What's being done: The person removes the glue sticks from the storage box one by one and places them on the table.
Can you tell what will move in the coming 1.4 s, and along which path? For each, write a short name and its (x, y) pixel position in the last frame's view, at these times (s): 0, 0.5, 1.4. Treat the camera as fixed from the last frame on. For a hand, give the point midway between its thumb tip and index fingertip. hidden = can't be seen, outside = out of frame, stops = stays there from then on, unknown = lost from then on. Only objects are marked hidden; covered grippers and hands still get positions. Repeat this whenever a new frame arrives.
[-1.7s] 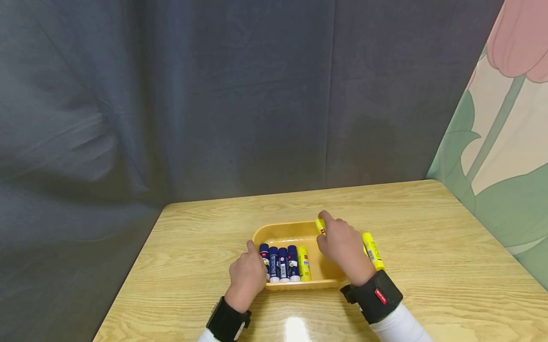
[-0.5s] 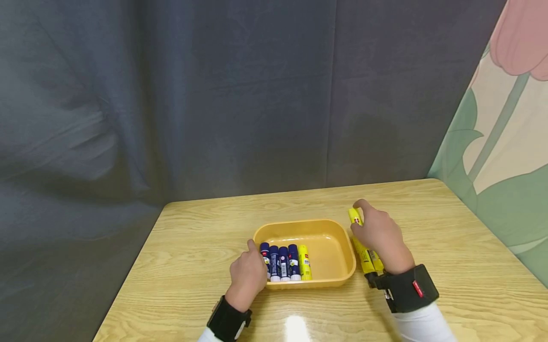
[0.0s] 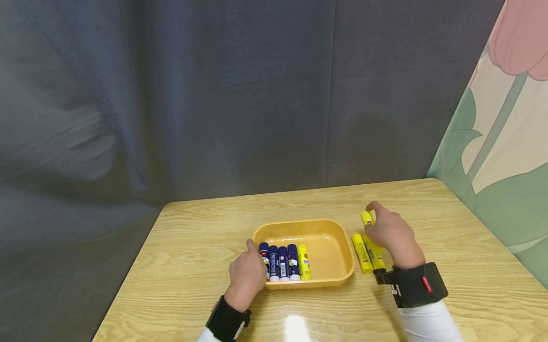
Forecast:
yellow glue stick: (371, 226) (380, 234) (387, 244)
right hand: (373, 219) (383, 225) (388, 232)

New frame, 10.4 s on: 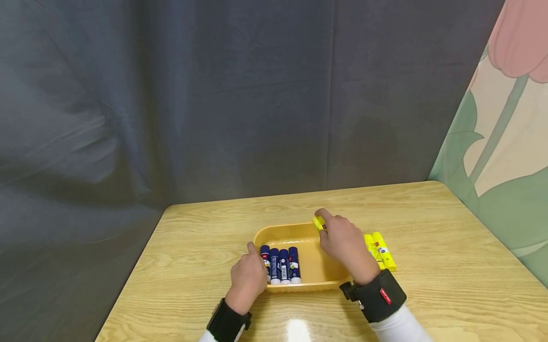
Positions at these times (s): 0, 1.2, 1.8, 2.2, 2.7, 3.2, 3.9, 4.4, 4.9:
yellow glue stick: (322, 228) (380, 225) (394, 239) (395, 244) (394, 247) (394, 249) (392, 250) hidden hidden
right hand: (325, 224) (382, 217) (396, 227) (396, 232) (395, 235) (395, 237) (395, 236) (382, 237) (382, 236)

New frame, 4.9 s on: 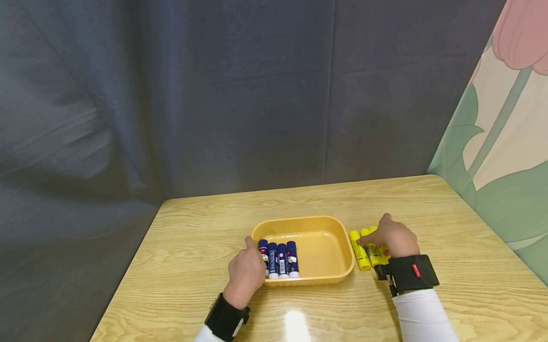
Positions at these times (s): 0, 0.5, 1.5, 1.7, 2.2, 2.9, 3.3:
right hand: (380, 232) (380, 232) (384, 232) (387, 228) (399, 222) (361, 217) (349, 229)

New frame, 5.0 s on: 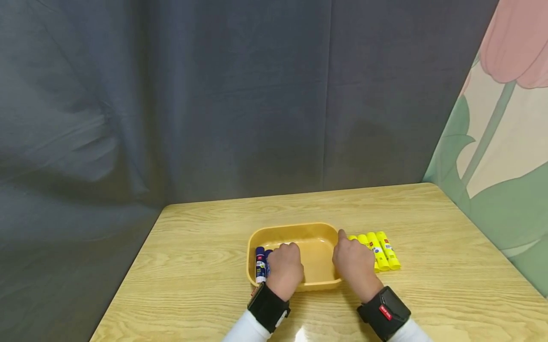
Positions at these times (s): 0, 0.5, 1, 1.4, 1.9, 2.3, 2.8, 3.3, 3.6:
blue glue stick with white base: hidden hidden hidden hidden hidden (294, 248) (281, 243) (275, 245) (274, 245)
left hand: (302, 260) (301, 255) (302, 255) (303, 252) (303, 246) (303, 239) (290, 235) (285, 236) (284, 236)

